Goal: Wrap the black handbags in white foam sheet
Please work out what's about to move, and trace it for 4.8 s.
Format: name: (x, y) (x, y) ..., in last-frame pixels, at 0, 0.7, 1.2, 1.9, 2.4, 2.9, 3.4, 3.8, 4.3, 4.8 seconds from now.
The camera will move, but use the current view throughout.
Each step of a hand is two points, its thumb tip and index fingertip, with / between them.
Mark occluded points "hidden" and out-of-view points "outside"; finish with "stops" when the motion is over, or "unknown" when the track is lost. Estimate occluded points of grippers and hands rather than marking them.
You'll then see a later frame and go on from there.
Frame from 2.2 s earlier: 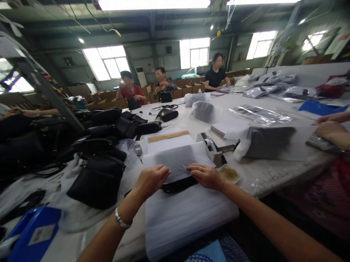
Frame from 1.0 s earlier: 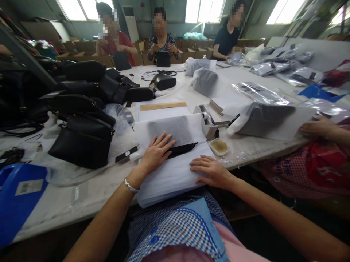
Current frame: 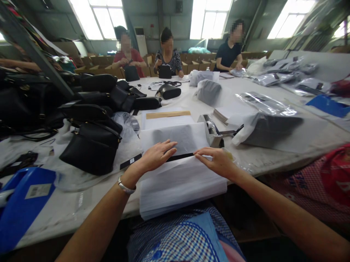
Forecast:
white foam sheet: (176, 151) (176, 144) stops
piece of clear tape: hidden hidden hidden hidden hidden (216, 130) (222, 141) (227, 138) (186, 132) (184, 133)
left hand: (176, 150)/(177, 144) (169, 150)/(173, 151) (169, 144)/(172, 140) (177, 150)/(180, 144) stops
right hand: (198, 156)/(194, 157) (189, 147)/(184, 146) (189, 141)/(187, 141) (194, 133)/(193, 130) (215, 130)/(215, 134) (223, 135)/(221, 137) (224, 142)/(224, 147) (237, 143)/(228, 142) (188, 136)/(192, 136) (198, 124)/(201, 124)

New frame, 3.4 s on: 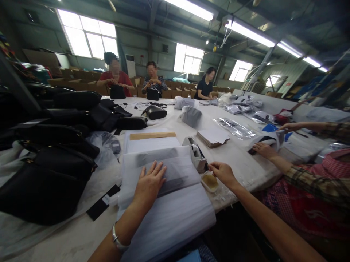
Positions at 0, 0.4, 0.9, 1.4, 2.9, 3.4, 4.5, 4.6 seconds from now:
black handbag: (161, 171) (160, 172) (161, 171) (161, 171) (161, 172) (160, 171) (152, 174) (155, 173)
piece of clear tape: (207, 166) (211, 163) (173, 157) (171, 158) hidden hidden hidden hidden
piece of clear tape: hidden hidden hidden hidden (205, 162) (206, 163) (149, 158) (151, 157)
left hand: (162, 177)/(166, 168) (162, 177)/(166, 169) (163, 177)/(167, 168) (162, 177)/(166, 168) (159, 178)/(166, 168) (159, 174)/(164, 164) (146, 167)/(146, 151) (146, 167)/(146, 152)
right hand: (208, 166)/(209, 171) (220, 167)/(212, 166) (175, 161)/(179, 161) (184, 147)/(187, 147) (208, 162)/(208, 169) (211, 165)/(206, 164) (151, 166)/(153, 155) (151, 165)/(153, 151)

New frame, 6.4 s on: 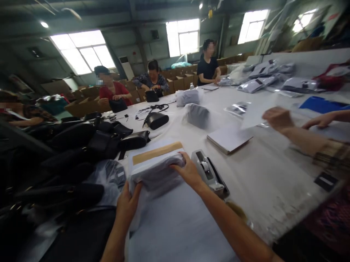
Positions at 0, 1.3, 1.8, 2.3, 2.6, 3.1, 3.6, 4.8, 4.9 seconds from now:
black handbag: (157, 173) (273, 166) stops
white foam sheet: (157, 172) (268, 166) stops
black handbag: (85, 237) (85, 237) (85, 237) (88, 252) (93, 254) (152, 219) (165, 216) (165, 200) (166, 201)
left hand: (140, 181)/(136, 175) (221, 186)/(221, 166) (47, 259)/(23, 257) outside outside outside/(115, 233) outside/(119, 228) (169, 222)/(168, 201) (168, 223)/(168, 202)

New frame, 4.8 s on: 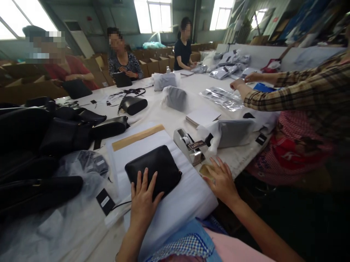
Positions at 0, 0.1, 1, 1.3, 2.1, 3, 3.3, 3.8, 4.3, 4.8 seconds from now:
white foam sheet: (161, 191) (161, 191) (161, 191) (161, 191) (161, 191) (157, 181) (152, 174) (157, 180) (160, 186) (162, 190)
left hand: (159, 189)/(156, 173) (158, 189)/(156, 173) (159, 192)/(155, 173) (164, 189)/(156, 174) (165, 189)/(156, 174) (135, 150)/(134, 144) (131, 159)/(133, 159) (134, 183)/(139, 181) (143, 191)/(144, 187) (156, 194)/(156, 179)
right hand: (204, 176)/(204, 168) (205, 179)/(208, 171) (150, 141)/(149, 139) (149, 140)/(149, 134) (151, 139)/(150, 140) (160, 154)/(155, 152) (154, 161)/(144, 142) (171, 161)/(161, 165) (177, 169)/(167, 171) (188, 190)/(180, 190)

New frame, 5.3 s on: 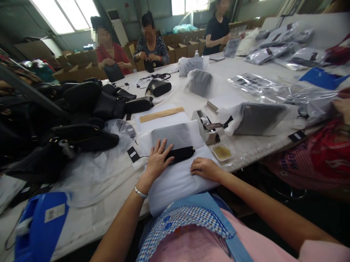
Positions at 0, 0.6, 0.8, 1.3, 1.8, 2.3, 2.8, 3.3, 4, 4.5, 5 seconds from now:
white foam sheet: (175, 156) (174, 158) (174, 158) (169, 145) stops
piece of clear tape: hidden hidden hidden hidden hidden hidden hidden hidden (210, 122) (214, 139) (216, 138)
left hand: (173, 157)/(173, 145) (173, 157)/(173, 146) (173, 155)/(172, 143) (170, 149)/(169, 144) (163, 145)/(166, 144) (160, 138)/(161, 136) (170, 144)/(174, 139) (170, 145)/(172, 136) (170, 145)/(172, 136) unknown
right hand: (192, 173)/(191, 173) (192, 186)/(192, 185) (190, 177)/(190, 179) (178, 139)/(178, 141) (178, 142)/(176, 139) (177, 136)/(179, 135) (179, 130)/(179, 128) (212, 130)/(213, 130) (213, 126)/(213, 127) (215, 138)/(214, 140) (224, 141)/(216, 142)

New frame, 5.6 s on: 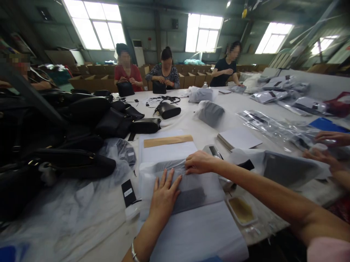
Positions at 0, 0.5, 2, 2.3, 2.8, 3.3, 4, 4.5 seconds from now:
piece of clear tape: hidden hidden (233, 184) (242, 190) (187, 176) (163, 169) (164, 175) (163, 170)
left hand: (176, 189)/(181, 176) (175, 189)/(181, 177) (176, 189)/(181, 176) (177, 189)/(179, 174) (164, 178)/(165, 164) (161, 178)/(159, 163) stops
right hand: (187, 173)/(190, 172) (209, 155)/(209, 153) (237, 187)/(233, 187) (251, 196)/(241, 190) (190, 184)/(189, 182) (165, 178)/(166, 165) (168, 181)/(171, 180) (168, 176)/(169, 169)

